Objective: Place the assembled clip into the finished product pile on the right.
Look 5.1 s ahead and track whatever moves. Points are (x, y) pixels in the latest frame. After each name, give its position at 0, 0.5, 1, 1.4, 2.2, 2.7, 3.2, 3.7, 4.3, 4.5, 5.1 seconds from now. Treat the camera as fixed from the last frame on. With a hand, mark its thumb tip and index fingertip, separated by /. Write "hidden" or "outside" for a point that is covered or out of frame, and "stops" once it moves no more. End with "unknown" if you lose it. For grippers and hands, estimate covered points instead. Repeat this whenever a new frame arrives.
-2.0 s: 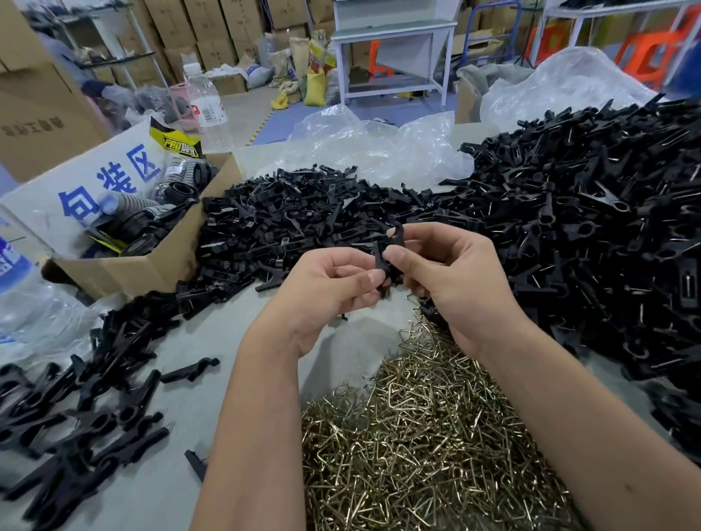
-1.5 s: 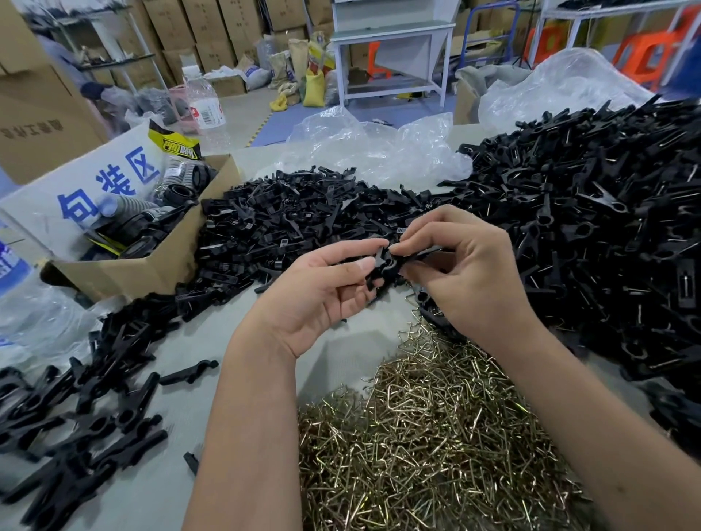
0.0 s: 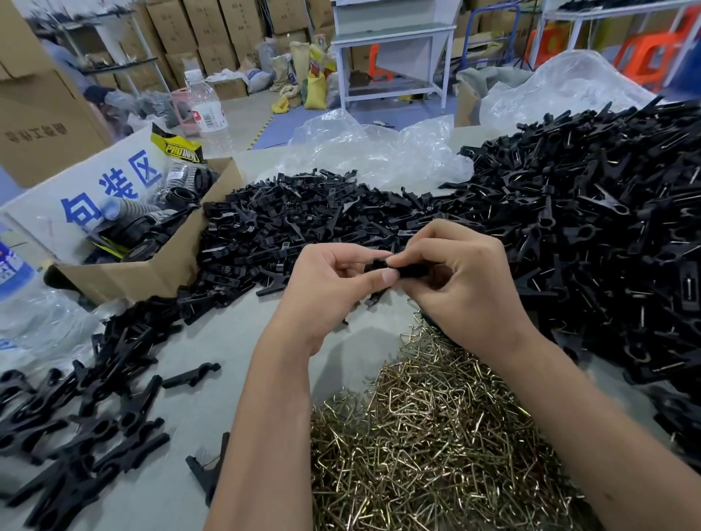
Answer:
black plastic clip: (396, 268) (389, 257) (389, 259) (390, 256) (345, 238) (343, 237) (375, 254) (384, 266) (386, 267) (390, 271) (394, 279)
brass wire spring: hidden hidden hidden hidden (370, 383) (394, 283) (403, 259) (399, 264) (404, 264) (404, 269) (406, 276)
left hand: (396, 273)/(393, 256) (368, 257)/(384, 251) (373, 265)/(390, 253) (398, 273)/(388, 243) (351, 254)/(334, 240) (348, 254)/(331, 239) (370, 277)/(362, 248) (381, 286)/(374, 257) (384, 286)/(377, 259) (387, 289)/(381, 262) (389, 296)/(387, 269)
right hand: (396, 276)/(394, 263) (397, 269)/(405, 258) (397, 270)/(404, 266) (394, 267)/(409, 262) (378, 377)/(386, 367) (399, 267)/(405, 277) (407, 263)/(403, 257) (403, 266)/(418, 243) (408, 264)/(423, 244) (412, 268)/(420, 248) (410, 274)/(417, 259)

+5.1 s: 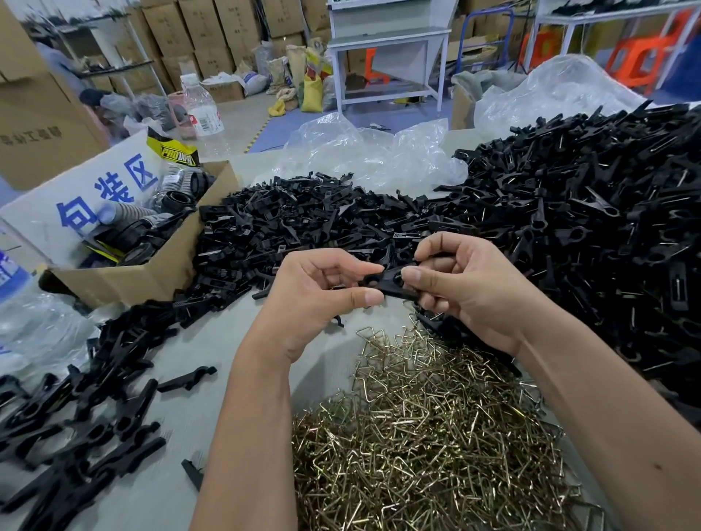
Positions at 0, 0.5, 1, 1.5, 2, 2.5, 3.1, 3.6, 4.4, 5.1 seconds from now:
black plastic clip: hidden hidden hidden hidden (321, 302) (314, 292) (319, 284) (337, 279) (331, 321) (354, 274)
brass wire spring: (401, 278) (400, 261) (393, 272) (401, 276) hidden hidden hidden hidden hidden hidden
brass wire spring: hidden hidden hidden hidden hidden (357, 331) (380, 285) (398, 279) hidden hidden
left hand: (384, 298)/(381, 271) (384, 286)/(357, 258) (391, 290)/(352, 265) (398, 296)/(354, 277) (338, 329)/(342, 304) (323, 256)/(329, 271) (341, 250)/(335, 265) (331, 263)/(343, 252) (333, 304)/(344, 304) (340, 279)/(342, 269)
right hand: (404, 277)/(412, 262) (415, 251)/(370, 252) (406, 264)/(375, 259) (409, 266)/(391, 263) (404, 262)/(400, 248) (360, 339)/(356, 336) (382, 289)/(377, 282) (404, 274)/(392, 272) (357, 328)/(356, 314) (368, 287)/(371, 268)

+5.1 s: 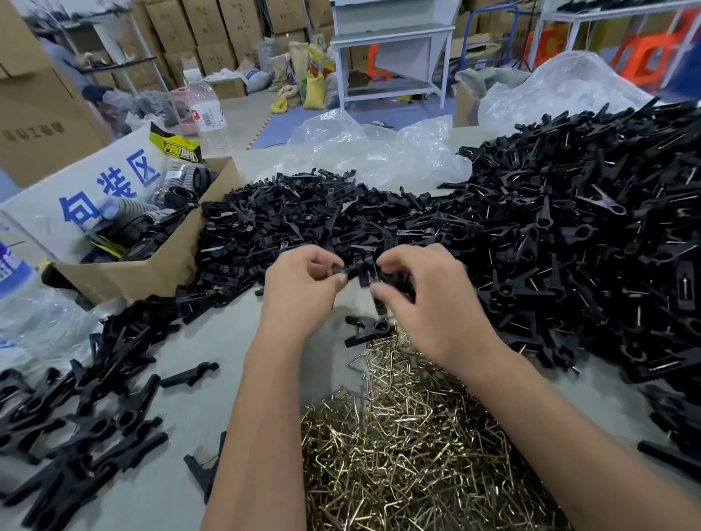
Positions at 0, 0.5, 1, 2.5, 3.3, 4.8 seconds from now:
black plastic clip: (357, 270) (393, 239) (383, 248) (383, 259) stops
left hand: (343, 276)/(345, 266) (397, 253)/(394, 240) (367, 254)/(371, 235) (382, 282)/(370, 252) (387, 280)/(373, 247) (386, 273)/(376, 243)
right hand: (372, 284)/(374, 265) (389, 244)/(405, 233) (402, 245)/(405, 235) (402, 262)/(392, 244) (393, 264)/(388, 254) (394, 259)/(390, 252)

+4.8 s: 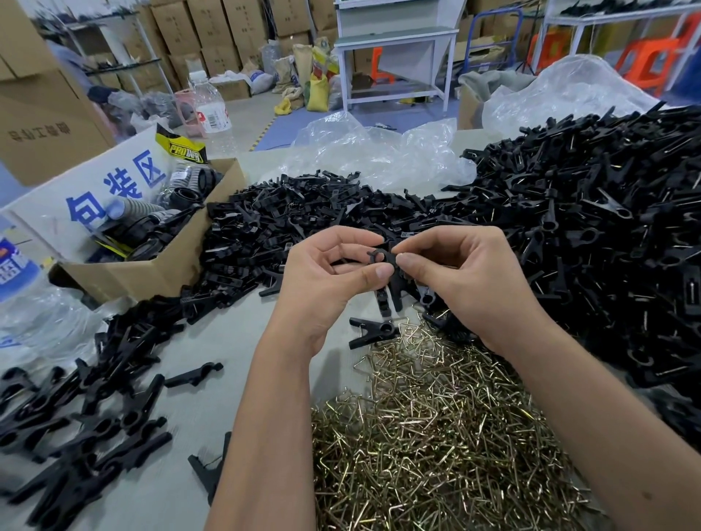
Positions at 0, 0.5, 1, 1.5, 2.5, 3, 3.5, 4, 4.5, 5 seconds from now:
black plastic clip: (387, 261) (343, 245) (334, 241) (361, 244) (353, 230) (351, 231) (350, 231) (352, 234) (360, 239) (382, 260)
brass wire spring: hidden hidden (352, 354) (401, 271) (408, 261) (402, 265) (394, 280) (403, 302) (403, 285) (407, 248)
left hand: (391, 276)/(381, 245) (356, 258)/(335, 249) (342, 247)/(324, 238) (366, 262)/(347, 242) (357, 250)/(339, 233) (358, 249)/(338, 231) (353, 248)/(338, 231) (356, 249)/(339, 233) (360, 260)/(345, 239) (379, 281)/(368, 257)
right hand: (400, 261)/(395, 255) (378, 314)/(386, 319) (358, 356)/(355, 349) (407, 272)/(406, 265) (420, 264)/(398, 237) (416, 272)/(395, 236) (400, 283)/(406, 277) (412, 296)/(400, 300) (413, 281)/(405, 276) (412, 250)/(416, 249)

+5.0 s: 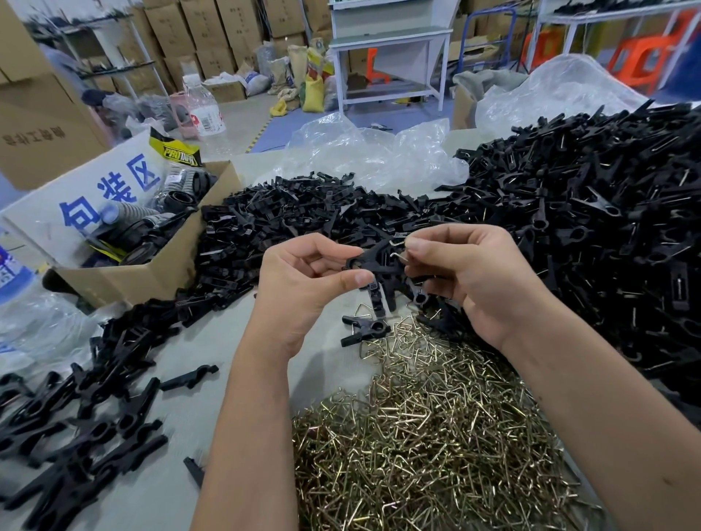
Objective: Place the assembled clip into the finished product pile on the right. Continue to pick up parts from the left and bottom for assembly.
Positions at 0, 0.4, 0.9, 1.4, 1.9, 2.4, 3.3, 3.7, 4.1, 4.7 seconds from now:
black plastic clip: (373, 261) (378, 264) (382, 269) (396, 274) (400, 279) hidden hidden hidden hidden hidden
black plastic clip: hidden hidden hidden hidden hidden hidden (327, 282) (326, 281) (321, 262) (383, 271)
brass wire spring: (399, 249) (395, 258) (395, 264) (403, 269) (405, 275) hidden hidden hidden hidden hidden
left hand: (371, 282)/(360, 258) (378, 284)/(367, 259) (382, 284)/(369, 261) (384, 289)/(354, 254) (395, 304)/(359, 269) (347, 289)/(363, 261) (346, 284)/(340, 277) (343, 278)/(341, 272) (339, 252)/(333, 259) (373, 268)/(384, 260)
right hand: (404, 251)/(407, 249) (402, 257)/(404, 257) (400, 265)/(404, 266) (416, 267)/(376, 257) (414, 267)/(387, 264) (444, 234)/(447, 210) (381, 316)/(394, 293) (402, 306)/(409, 296) (389, 315)/(373, 300) (398, 266)/(426, 284)

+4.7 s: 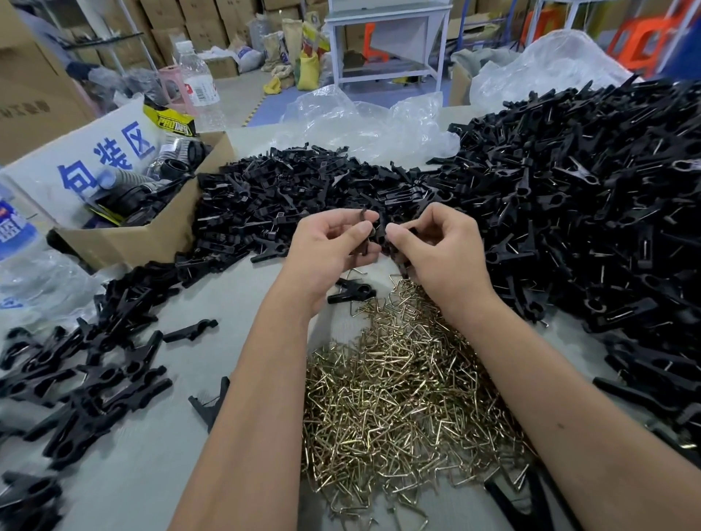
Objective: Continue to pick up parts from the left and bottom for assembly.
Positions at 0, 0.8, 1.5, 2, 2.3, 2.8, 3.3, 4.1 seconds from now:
black plastic clip: (373, 232) (384, 242) (387, 238) (386, 235) (391, 239) (330, 221) (323, 221) (366, 232)
brass wire spring: hidden hidden hidden hidden hidden (353, 298) (354, 261) (390, 226)
left hand: (364, 230)/(375, 222) (380, 248)/(377, 231) (384, 253)/(381, 230) (390, 260)/(386, 211) (394, 257)/(389, 206) (333, 226)/(317, 217) (333, 236)/(305, 227) (368, 253)/(363, 224)
right hand: (387, 227)/(413, 244) (388, 227)/(391, 237) (392, 222)/(389, 232) (391, 212)/(411, 257) (390, 207)/(415, 240) (354, 290)/(364, 291) (359, 257)/(360, 268) (397, 227)/(398, 215)

